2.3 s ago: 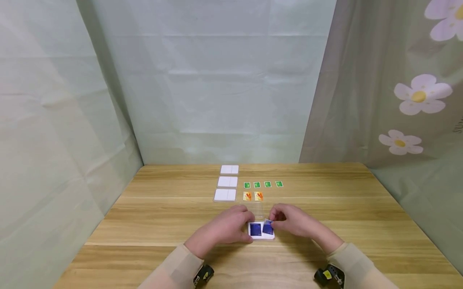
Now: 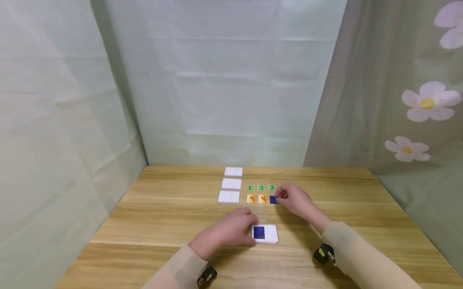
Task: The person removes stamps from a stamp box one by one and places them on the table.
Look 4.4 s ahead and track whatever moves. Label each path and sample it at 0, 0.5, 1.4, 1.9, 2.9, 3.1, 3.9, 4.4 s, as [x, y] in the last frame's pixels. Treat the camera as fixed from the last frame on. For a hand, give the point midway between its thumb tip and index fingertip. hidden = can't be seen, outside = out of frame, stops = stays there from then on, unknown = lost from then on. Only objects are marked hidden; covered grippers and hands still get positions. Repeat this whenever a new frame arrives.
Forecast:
dark blue stamp: [259, 232] [259, 232] [259, 232] [259, 231] [272, 211] [280, 205] [288, 199] [288, 200]

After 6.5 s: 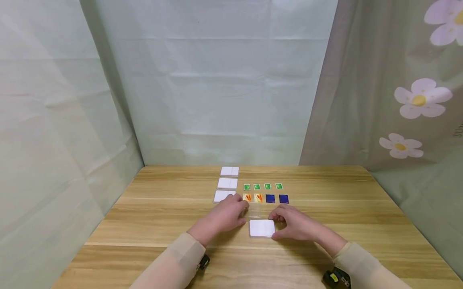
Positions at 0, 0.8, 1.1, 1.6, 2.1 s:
white stamp box base: [262, 228] [272, 225] [272, 225] [265, 219] [264, 218]
clear plastic box lid: [252, 211] [250, 211] [249, 211] [260, 213] [264, 216]
left hand: [239, 216] [237, 218] [234, 215] [244, 215] [252, 219]
right hand: [263, 231] [273, 228] [273, 228] [266, 223] [264, 218]

